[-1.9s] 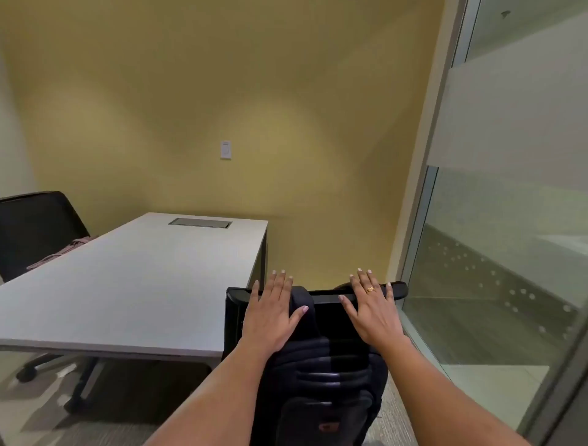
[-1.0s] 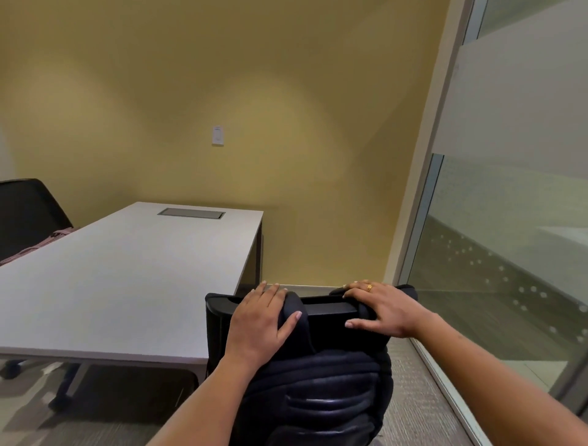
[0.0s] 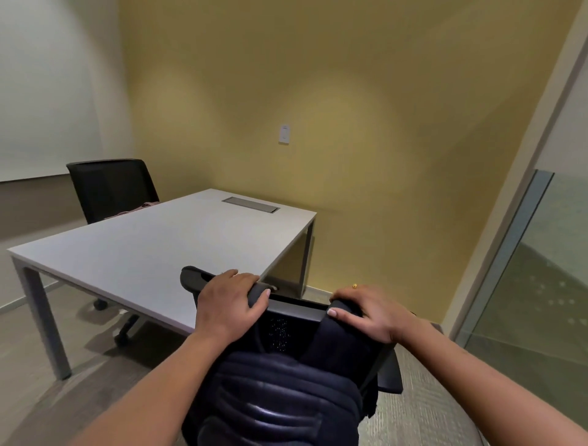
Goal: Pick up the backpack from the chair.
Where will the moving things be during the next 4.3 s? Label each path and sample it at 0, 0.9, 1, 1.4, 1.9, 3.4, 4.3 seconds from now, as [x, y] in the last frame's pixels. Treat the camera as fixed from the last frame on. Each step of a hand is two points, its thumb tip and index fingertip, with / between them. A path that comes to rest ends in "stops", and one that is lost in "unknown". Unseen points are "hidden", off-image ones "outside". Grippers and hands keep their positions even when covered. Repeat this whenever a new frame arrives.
black backpack with red logo: [274, 405] [285, 408] [287, 410] [292, 409] [296, 412] [217, 421] outside
left hand: [267, 290]/[255, 291] [260, 290]/[255, 291] [259, 290]/[255, 290] [258, 289]/[255, 290] [260, 286]/[254, 288] [220, 264]/[233, 264] [83, 313]/[135, 284]
right hand: [329, 309]/[329, 306] [362, 310]/[347, 292] [364, 306]/[348, 293] [385, 281]/[383, 305] [413, 289]/[414, 311] [358, 280]/[363, 308] [299, 248]/[325, 288]

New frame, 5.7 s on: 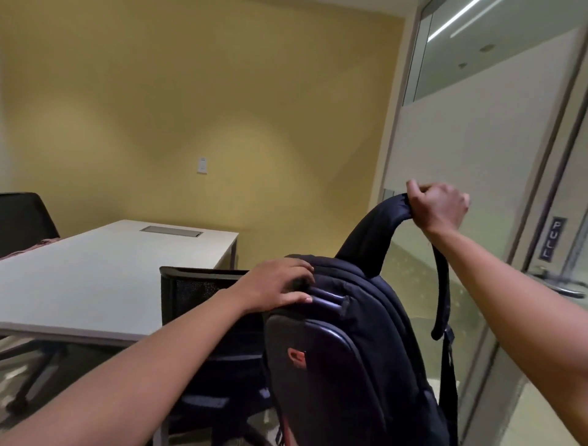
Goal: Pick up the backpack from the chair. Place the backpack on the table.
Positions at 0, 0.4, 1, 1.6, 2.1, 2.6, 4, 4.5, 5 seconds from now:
black backpack with red logo: [349, 363] [440, 358] [450, 315] [419, 260] [403, 244] [376, 232] [281, 202] [239, 196] [213, 198]
left hand: [314, 300]/[317, 278] [387, 284]/[395, 269] [479, 248]/[475, 249] [430, 221]/[423, 213] [415, 208]/[405, 208] [377, 206]/[370, 204] [278, 173]/[271, 171] [236, 167]/[228, 165] [207, 172]/[199, 168]
right hand: [415, 179]/[412, 204] [514, 176]/[505, 205] [495, 254]/[491, 245] [432, 227]/[439, 218] [416, 214]/[423, 212] [382, 205]/[379, 206] [280, 174]/[275, 172] [237, 168]/[234, 165] [209, 174]/[206, 169]

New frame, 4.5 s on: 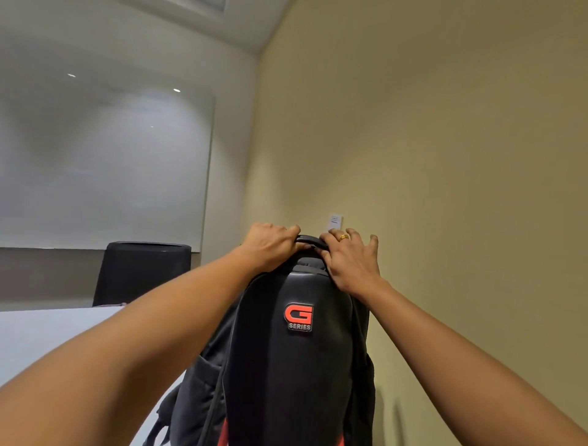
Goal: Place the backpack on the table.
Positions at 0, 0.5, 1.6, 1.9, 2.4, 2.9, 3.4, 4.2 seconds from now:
black backpack with red logo: [285, 359] [256, 323] [263, 315] [266, 319] [270, 325] [273, 330] [311, 329] [319, 325]
left hand: [309, 242]/[290, 231] [275, 246]/[265, 235] [279, 257]/[254, 250] [289, 248]/[265, 247] [294, 250]/[299, 246] [296, 250]/[300, 248] [321, 253]/[309, 252] [331, 263]/[327, 248]
right hand: [321, 247]/[322, 235] [286, 253]/[287, 240] [282, 256]/[275, 246] [295, 263]/[289, 249] [267, 256]/[290, 252] [263, 272]/[289, 258] [344, 279]/[342, 266] [328, 281]/[347, 262]

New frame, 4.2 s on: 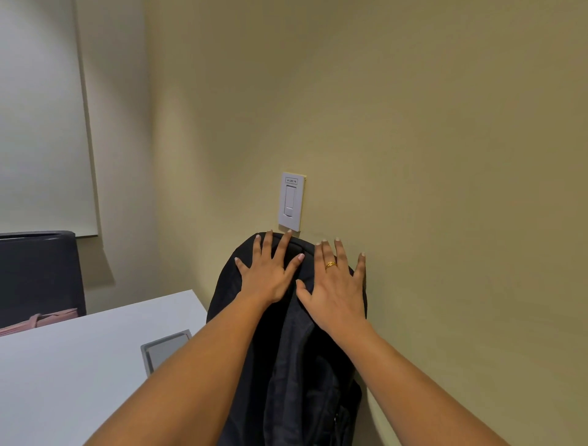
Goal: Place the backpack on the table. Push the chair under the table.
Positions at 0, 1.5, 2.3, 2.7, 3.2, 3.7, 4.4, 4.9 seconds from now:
black backpack with red logo: [289, 349] [273, 352] stops
left hand: [298, 253]/[287, 228] [222, 374]/[211, 336] outside outside unknown
right hand: [298, 284]/[322, 249] [232, 399]/[245, 346] outside outside unknown

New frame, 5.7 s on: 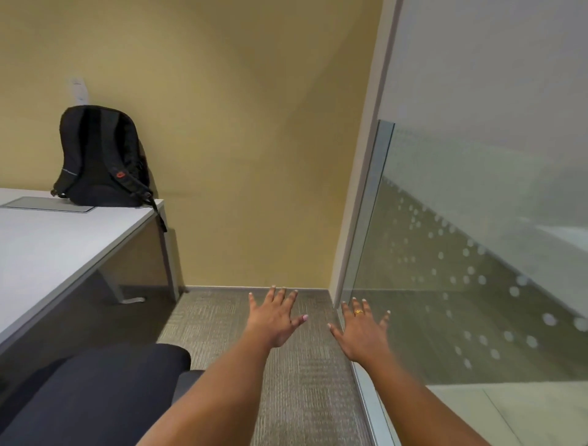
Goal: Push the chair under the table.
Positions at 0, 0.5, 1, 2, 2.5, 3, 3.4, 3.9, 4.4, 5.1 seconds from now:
black mesh office chair: [92, 400] [92, 400] [92, 400] [92, 400] [92, 400] outside outside outside outside [53, 384]
left hand: [306, 312]/[293, 285] [320, 418]/[304, 361] outside/[113, 378] outside outside outside outside outside outside outside
right hand: [329, 319]/[344, 296] [355, 405]/[376, 364] outside/[251, 412] outside outside outside outside outside outside [10, 294]/[41, 296]

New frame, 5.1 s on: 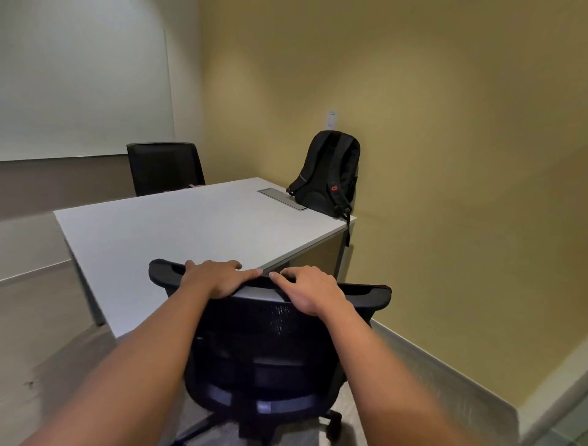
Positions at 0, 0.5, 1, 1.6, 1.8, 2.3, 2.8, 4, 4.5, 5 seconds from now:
black mesh office chair: [265, 349] [310, 316] [342, 294] [362, 274] [365, 268] [367, 258] [366, 248] [347, 227] stops
left hand: [260, 267]/[239, 264] [316, 245]/[287, 251] [350, 230]/[319, 239] [377, 217]/[349, 229] [380, 211]/[350, 217] [380, 202]/[354, 198] [373, 195]/[353, 186] [348, 180]/[328, 172] [347, 180]/[328, 172] [351, 188]/[333, 182]
right hand: [271, 270]/[280, 276] [331, 243]/[329, 247] [363, 228]/[355, 231] [382, 211]/[371, 211] [384, 208]/[372, 204] [382, 204]/[370, 195] [390, 193]/[373, 180] [359, 179]/[353, 165] [360, 179]/[353, 165] [354, 185]/[351, 172]

